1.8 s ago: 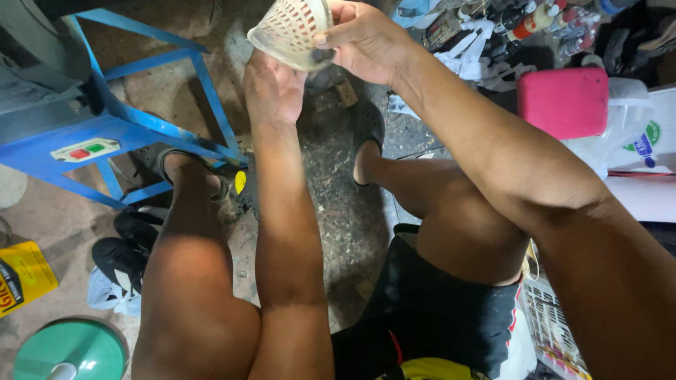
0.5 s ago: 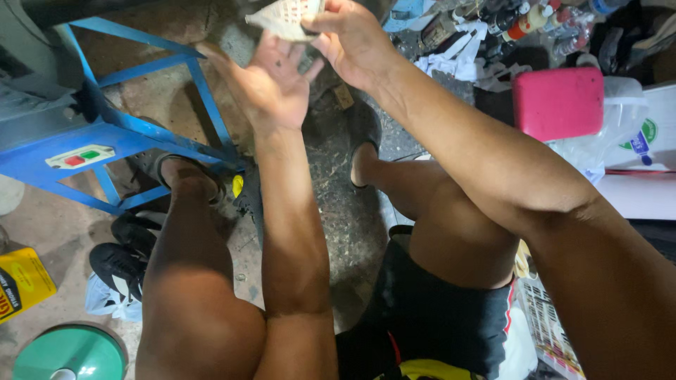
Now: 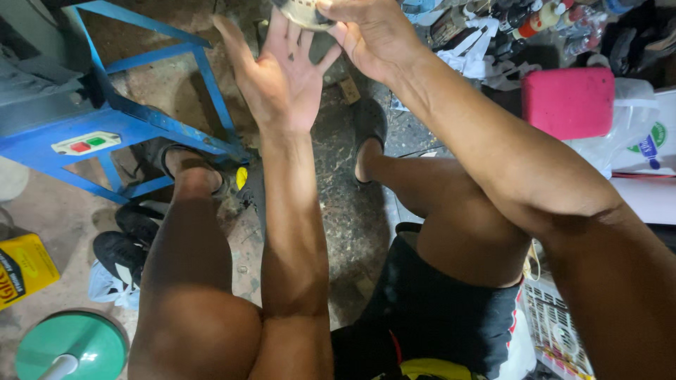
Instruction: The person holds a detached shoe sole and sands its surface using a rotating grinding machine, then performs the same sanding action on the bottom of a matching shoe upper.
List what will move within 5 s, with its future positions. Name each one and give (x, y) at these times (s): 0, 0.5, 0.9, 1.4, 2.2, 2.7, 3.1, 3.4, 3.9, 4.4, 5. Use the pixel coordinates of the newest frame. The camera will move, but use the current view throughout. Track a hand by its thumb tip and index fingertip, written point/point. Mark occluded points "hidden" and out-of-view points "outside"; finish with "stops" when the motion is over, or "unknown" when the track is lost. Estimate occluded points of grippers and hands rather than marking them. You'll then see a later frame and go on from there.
dark shoe with cream underside and peeled grey perforated sole: (303, 13) (307, 27) (321, 60) (322, 48) (305, 9) (327, 2) outside outside (297, 7) (322, 2) (344, 50)
left hand: (212, 38)/outside (278, 44)/(290, 25) (259, 52)/(305, 32) (249, 34)/(296, 9) (197, 23)/outside (228, 12)/outside (224, 8)/outside (208, 16)/outside (194, 43)/outside (212, 20)/outside (306, 37)/(311, 9)
right hand: (325, 10)/outside (331, 38)/(316, 8) (358, 76)/(333, 47) (348, 64)/(331, 46) (325, 25)/outside (345, 12)/outside (344, 3)/outside (326, 10)/outside (318, 24)/outside (333, 5)/outside (378, 78)/(352, 45)

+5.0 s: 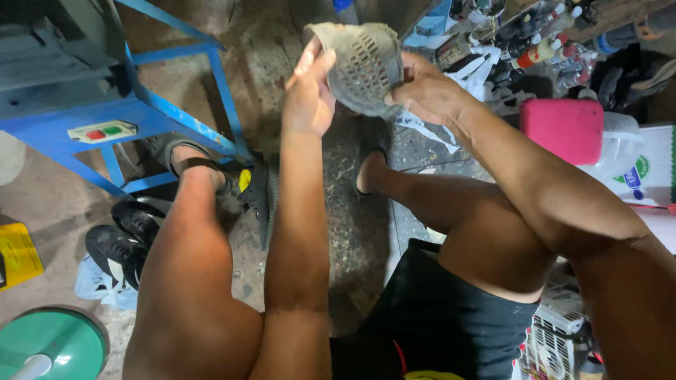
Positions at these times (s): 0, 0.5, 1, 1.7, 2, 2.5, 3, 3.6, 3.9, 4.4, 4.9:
dark shoe with cream underside and peeled grey perforated sole: (357, 66) (357, 54) (358, 35) (371, 37) (371, 40) (369, 32) (363, 41) (368, 59) (372, 40) (367, 39) (340, 35)
left hand: (323, 50)/(329, 25) (303, 37)/(328, 9) (267, 16)/outside (274, 13)/outside (274, 24)/outside (274, 7)/outside (270, 26)/(347, 2) (278, 18)/(347, 10) (267, 1)/outside (267, 6)/outside outside
right hand: (387, 96)/(365, 62) (369, 52)/(360, 31) (366, 35)/(354, 13) (380, 25)/(370, 9) (381, 33)/(371, 12) (383, 13)/(374, 1) (376, 31)/(366, 12) (384, 72)/(366, 42) (383, 42)/(373, 12) (379, 43)/(364, 11) (353, 34)/(342, 4)

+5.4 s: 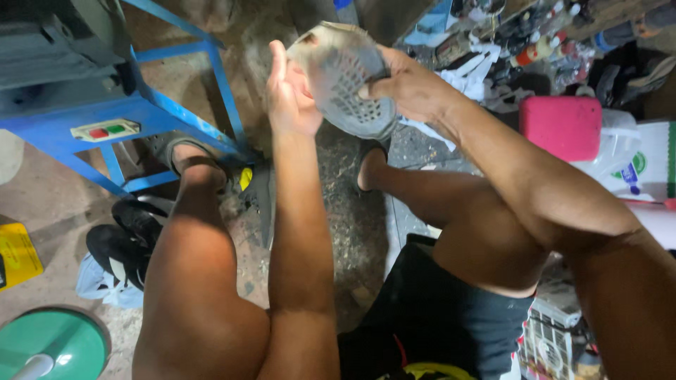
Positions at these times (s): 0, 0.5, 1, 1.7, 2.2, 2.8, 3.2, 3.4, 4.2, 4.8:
dark shoe with cream underside and peeled grey perforated sole: (344, 78) (336, 84) (327, 68) (336, 62) (342, 88) (304, 86) (318, 70) (305, 53) (308, 50) (313, 72)
left hand: (280, 51)/(313, 40) (313, 61)/(325, 44) (283, 31)/(310, 22) (281, 26)/(321, 20) (324, 83)/(339, 84) (327, 143)/(325, 153) (299, 107)/(301, 120) (268, 48)/(295, 52) (267, 25)/(298, 18) (293, 82)/(305, 70)
right hand: (362, 94)/(344, 60) (360, 94)/(345, 76) (345, 49)/(326, 22) (349, 42)/(337, 18) (392, 131)/(372, 122) (330, 96)/(326, 87) (332, 90)/(319, 68) (322, 78)/(310, 53) (319, 58)/(304, 34) (334, 80)/(334, 57)

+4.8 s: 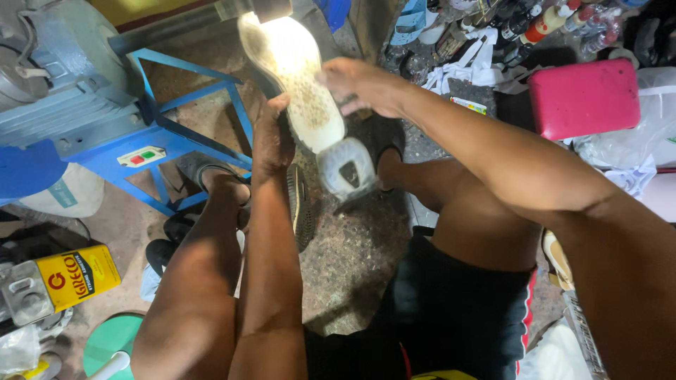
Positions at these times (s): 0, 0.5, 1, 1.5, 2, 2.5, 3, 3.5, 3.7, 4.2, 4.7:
dark shoe with cream underside and peeled grey perforated sole: (301, 84) (289, 73) (295, 73) (296, 82) (310, 57) (315, 76) (321, 69) (319, 84) (314, 84) (297, 80) (289, 71)
left hand: (282, 97)/(296, 84) (253, 53)/(280, 39) (260, 58)/(286, 47) (264, 70)/(296, 63) (267, 34)/(306, 32) (281, 63)/(297, 58) (283, 53)/(303, 50) (257, 73)/(271, 70) (243, 58)/(266, 37) (233, 45)/(263, 25) (220, 33)/(257, 16)
right hand: (318, 89)/(322, 67) (288, 55)/(284, 40) (293, 58)/(290, 33) (297, 61)/(298, 52) (305, 25)/(301, 22) (318, 58)/(313, 42) (320, 45)/(313, 32) (325, 75)/(318, 51) (324, 73)/(315, 44) (299, 66)/(290, 37) (287, 52)/(280, 32)

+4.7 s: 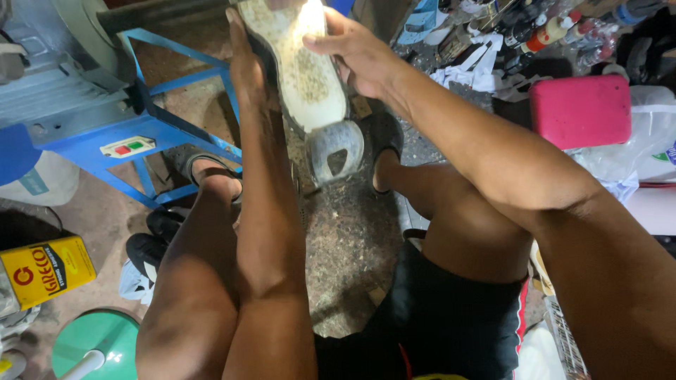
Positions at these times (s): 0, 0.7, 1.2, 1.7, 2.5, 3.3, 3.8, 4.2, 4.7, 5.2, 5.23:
dark shoe with cream underside and peeled grey perforated sole: (302, 63) (326, 101) (319, 63) (328, 86) (324, 85) (316, 58) (311, 58) (319, 63) (339, 56) (343, 70) (344, 69)
left hand: (229, 17)/(269, 1) (273, 64)/(295, 43) (255, 20)/(282, 2) (269, 48)/(308, 39) (263, 36)/(295, 29) (243, 11)/(266, 10) (232, 15)/(262, 5) (240, 20)/(280, 5) (274, 23)/(295, 14) (286, 40)/(301, 28) (287, 41)/(299, 29)
right hand: (306, 44)/(297, 22) (336, 69)/(326, 56) (328, 3)/(318, 7) (343, 44)/(328, 31) (339, 50)/(321, 29) (337, 4)/(314, 20) (329, 1)/(309, 19) (337, 6)/(316, 20) outside/(335, 11) (368, 17)/(349, 17) (369, 17)/(349, 16)

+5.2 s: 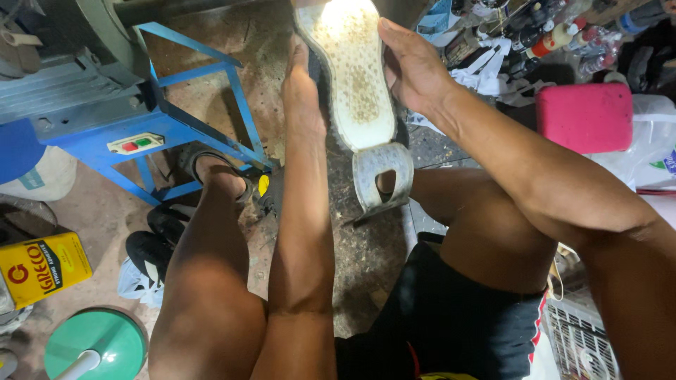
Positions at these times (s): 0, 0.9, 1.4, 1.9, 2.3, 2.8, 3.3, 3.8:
dark shoe with cream underside and peeled grey perforated sole: (353, 74) (330, 36) (335, 36) (329, 37) (332, 50) (332, 51) (331, 139) (357, 199)
left hand: (297, 43)/(308, 31) (275, 20)/(293, 4) (280, 16)/(310, 13) (275, 22)/outside (277, 34)/(283, 6) (279, 41)/(284, 11) (316, 156)/(309, 143) (353, 221)/(339, 191)
right hand: (382, 24)/(362, 22) outside/(327, 11) (362, 2)/(332, 21) (354, 2)/(326, 22) (353, 16)/(329, 36) (356, 24)/(328, 35) (352, 140)/(343, 140) (402, 150)/(397, 117)

